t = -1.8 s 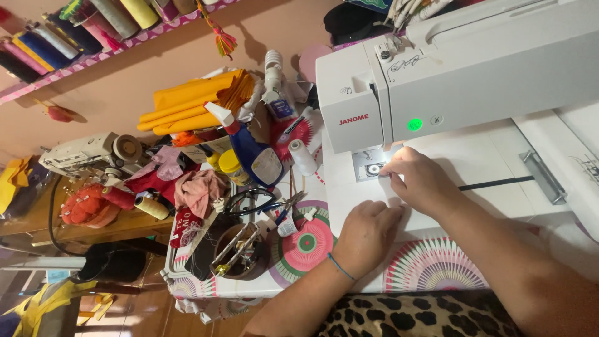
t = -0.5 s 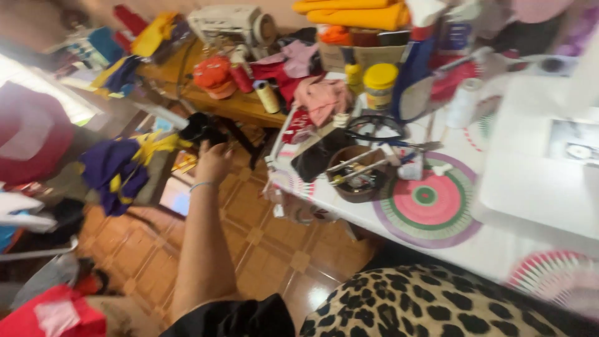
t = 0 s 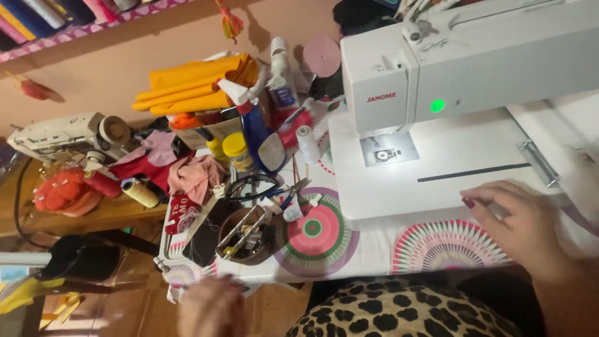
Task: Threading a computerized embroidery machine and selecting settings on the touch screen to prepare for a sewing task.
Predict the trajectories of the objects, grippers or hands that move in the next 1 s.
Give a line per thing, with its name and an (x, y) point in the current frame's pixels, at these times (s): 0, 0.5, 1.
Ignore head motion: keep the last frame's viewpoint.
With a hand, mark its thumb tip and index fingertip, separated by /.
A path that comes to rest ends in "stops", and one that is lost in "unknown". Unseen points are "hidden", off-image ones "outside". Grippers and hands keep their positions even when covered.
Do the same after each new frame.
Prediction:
left hand: (244, 294)/(242, 287) (342, 251)/(323, 268) (349, 255)/(327, 266)
right hand: (472, 205)/(466, 195) (502, 230)/(513, 244) (498, 229)/(517, 246)

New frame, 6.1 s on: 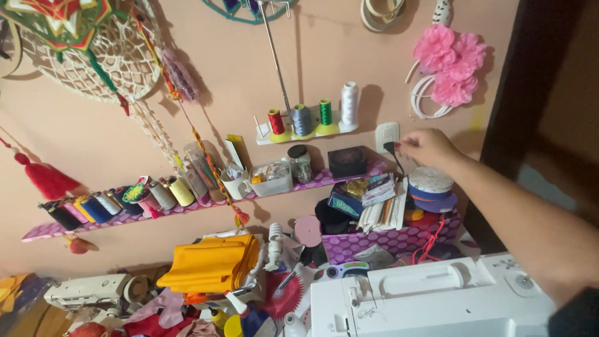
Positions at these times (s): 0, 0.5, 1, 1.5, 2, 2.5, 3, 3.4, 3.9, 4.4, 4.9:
large white thread cone: (349, 104) (348, 101) (370, 51) (383, 97) (424, 147) (374, 127) (346, 80) (347, 90) (344, 102) (339, 107) (339, 107)
white thread strand: hidden hidden hidden hidden hidden hidden hidden hidden hidden (318, 102) (337, 84)
right hand: (400, 147)/(401, 142) (345, 95)/(356, 88) (374, 28)/(389, 11) (393, 82)/(382, 57) (446, 147)/(419, 114) (392, 130)/(393, 101) (346, 82)/(357, 59) (346, 82)/(356, 68) (349, 96)/(359, 74) (326, 103)/(325, 100) (359, 72)/(360, 65)

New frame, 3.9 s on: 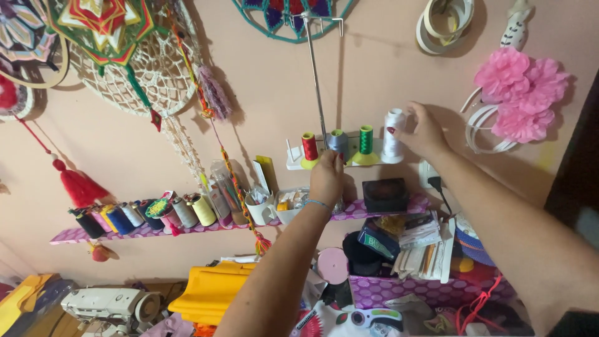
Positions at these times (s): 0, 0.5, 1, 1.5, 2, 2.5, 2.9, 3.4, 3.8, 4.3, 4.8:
white thread strand: hidden (363, 132) (384, 114) (348, 43) (354, 43) (343, 36) (329, 80) (369, 218) (371, 197) (392, 257) (398, 324)
left hand: (339, 157)/(341, 158) (356, 137)/(352, 142) (363, 137)/(360, 139) (313, 48)/(314, 56) (314, 47)/(315, 56) (298, 57)/(302, 67) (313, 112)/(314, 115) (365, 246)/(365, 246) (364, 220)/(361, 219) (388, 266)/(384, 273) outside
right hand: (396, 128)/(409, 105) (371, 134)/(369, 131) (410, 102)/(411, 95) (379, 46)/(381, 44) (384, 50)/(387, 51) (381, 26)/(384, 30) (387, 74)/(388, 64) (379, 74)/(337, 43) (403, 45)/(382, 12) (404, 209)/(374, 196) outside/(382, 330)

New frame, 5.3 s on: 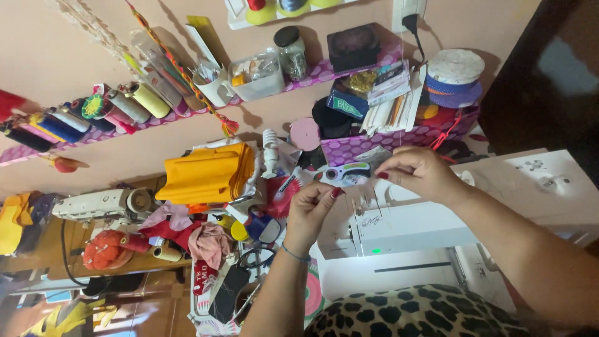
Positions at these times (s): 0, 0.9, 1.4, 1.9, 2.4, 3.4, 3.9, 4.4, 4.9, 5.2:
white thread strand: (359, 183) (361, 191) (371, 200) (364, 196) (360, 212) (357, 239) (356, 257) (362, 213) (360, 247) (364, 257)
left hand: (337, 191)/(339, 195) (346, 195)/(345, 197) (365, 223)/(366, 219) (348, 201)/(354, 196) (339, 213)/(339, 207) (350, 271)/(358, 273) (333, 287)/(341, 292) (347, 213)/(338, 217) (363, 275)/(350, 275) (379, 288)/(375, 287)
right hand: (381, 176)/(377, 171) (382, 193)/(373, 194) (388, 193)/(371, 195) (386, 198)/(373, 195) (386, 218)/(372, 213) (384, 205)/(379, 200) (382, 205)/(377, 200) (382, 213)/(379, 208) stops

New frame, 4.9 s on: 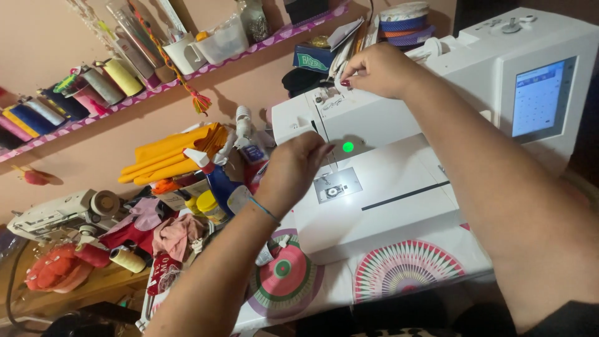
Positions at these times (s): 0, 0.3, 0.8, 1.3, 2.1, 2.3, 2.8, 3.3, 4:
white thread strand: (328, 126) (335, 143) (344, 185) (330, 160) (340, 190) (341, 191) (335, 177) (325, 113) (333, 184)
left hand: (332, 145)/(318, 156) (359, 171)/(355, 176) (362, 218)/(351, 225) (320, 216)/(314, 207) (345, 224)/(352, 218) (347, 224)/(353, 216) (333, 206)/(340, 203) (316, 107)/(318, 113) (337, 214)/(336, 224)

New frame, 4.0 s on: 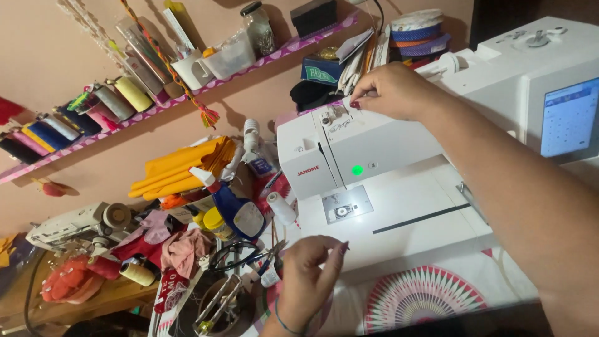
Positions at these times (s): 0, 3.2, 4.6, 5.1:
white thread strand: (341, 211) (329, 228) (345, 82) (330, 71)
left hand: (344, 246)/(344, 256) (319, 275)/(315, 256) (176, 100)/(158, 81) (318, 77)/(317, 80)
right hand: (356, 103)/(352, 102) (379, 78)/(396, 67) (360, 82)/(358, 74) (350, 70)/(345, 64)

